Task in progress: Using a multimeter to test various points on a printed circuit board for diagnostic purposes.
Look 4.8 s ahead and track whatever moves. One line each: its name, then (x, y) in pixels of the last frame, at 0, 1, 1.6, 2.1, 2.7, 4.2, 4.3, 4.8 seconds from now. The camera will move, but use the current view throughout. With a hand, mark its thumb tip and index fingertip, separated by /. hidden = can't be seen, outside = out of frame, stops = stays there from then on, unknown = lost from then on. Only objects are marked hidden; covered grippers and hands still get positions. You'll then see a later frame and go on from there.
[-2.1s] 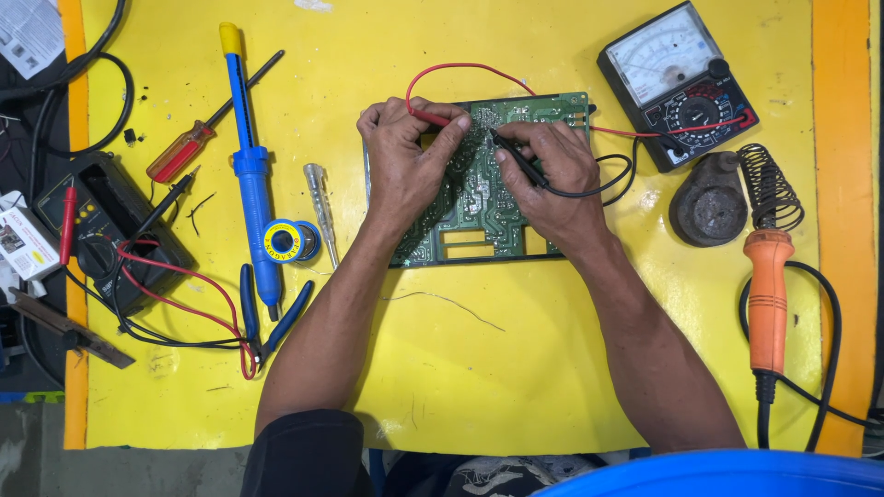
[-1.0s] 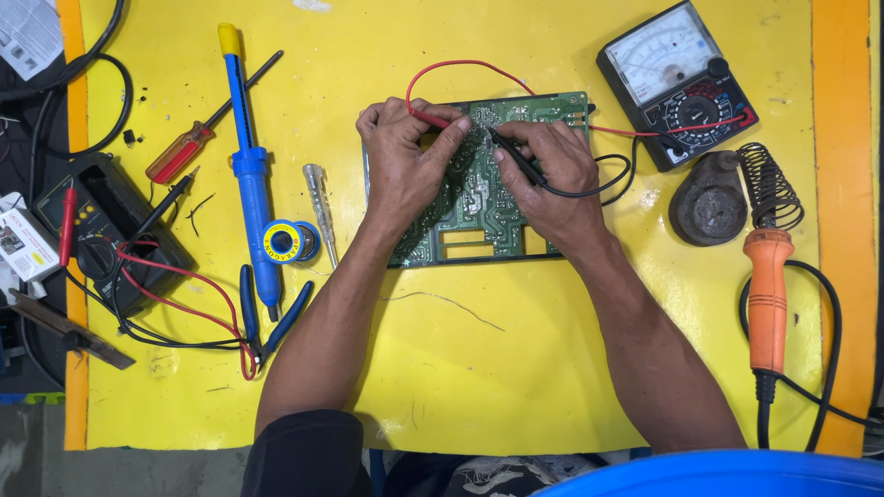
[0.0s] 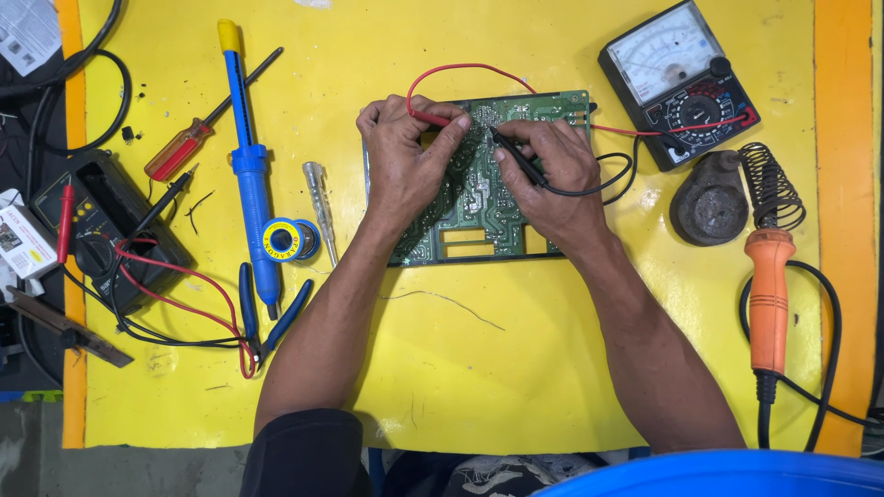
black multimeter probe: (519, 157) (520, 159) (530, 161) (531, 166) (540, 165) (555, 164) stops
left hand: (466, 119)/(466, 120) (467, 120)/(465, 120) (472, 122)/(469, 120) (464, 121)/(466, 121) (466, 124)/(466, 125) (475, 140)/(472, 143) (471, 140)/(467, 141) (469, 138)/(464, 139)
right hand: (497, 148)/(499, 130) (498, 148)/(500, 131) (508, 145)/(508, 131) (508, 152)/(506, 138) (512, 152)/(516, 139) (509, 160)/(512, 150) stops

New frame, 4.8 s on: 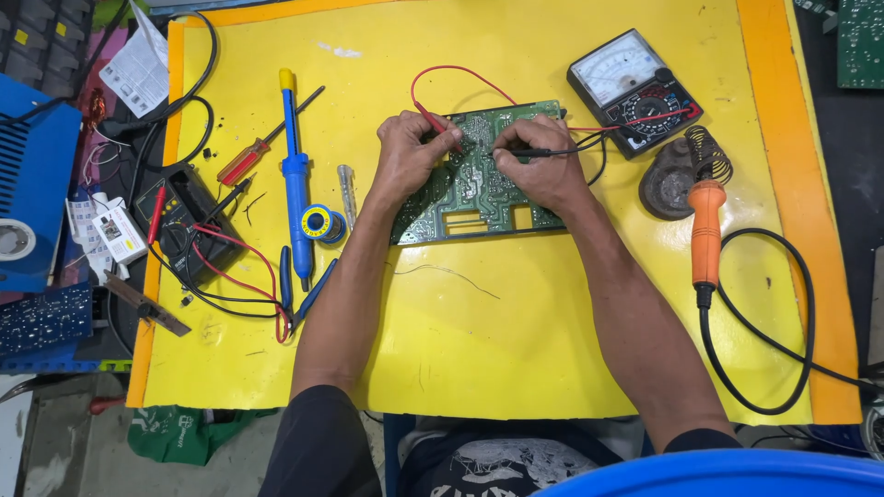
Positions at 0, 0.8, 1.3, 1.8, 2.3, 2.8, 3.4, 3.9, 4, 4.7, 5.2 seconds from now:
black multimeter probe: (532, 152) (528, 152) (519, 144) stops
left hand: (461, 134)/(459, 137) (462, 131)/(460, 133) (460, 127)/(459, 123) (462, 128)/(461, 120) (458, 131)/(458, 119) (459, 124)/(457, 120) (464, 128)/(463, 123) stops
right hand: (493, 155)/(497, 148) (492, 150)/(495, 142) (492, 141)/(492, 128) stops

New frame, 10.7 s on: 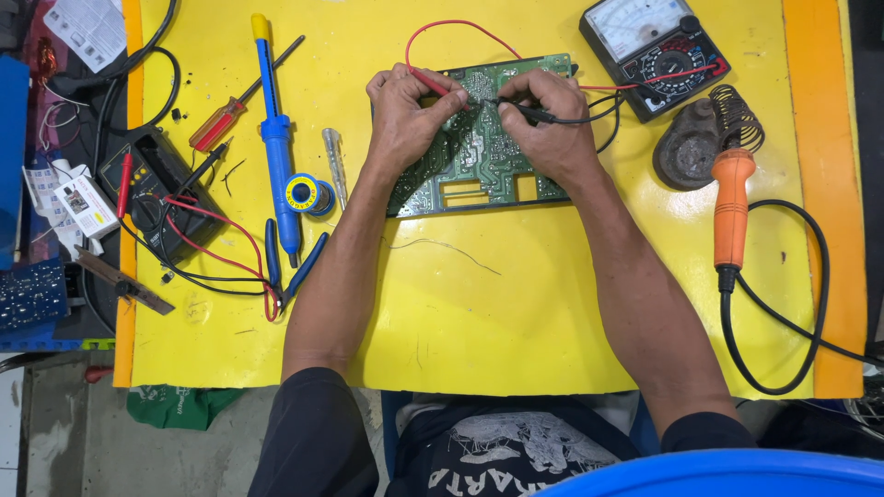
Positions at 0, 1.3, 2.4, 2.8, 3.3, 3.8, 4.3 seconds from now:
red multimeter probe: (432, 84) (451, 104) (455, 107) (454, 106) (454, 103) (452, 101) (457, 107)
black multimeter probe: (532, 112) (566, 107) stops
left hand: (466, 95)/(466, 100) (491, 128)/(481, 124) (493, 133)/(486, 122) (492, 127)/(489, 115) stops
right hand: (504, 108)/(503, 99) (520, 118)/(522, 123) (511, 109)/(523, 120) (505, 105)/(525, 120) stops

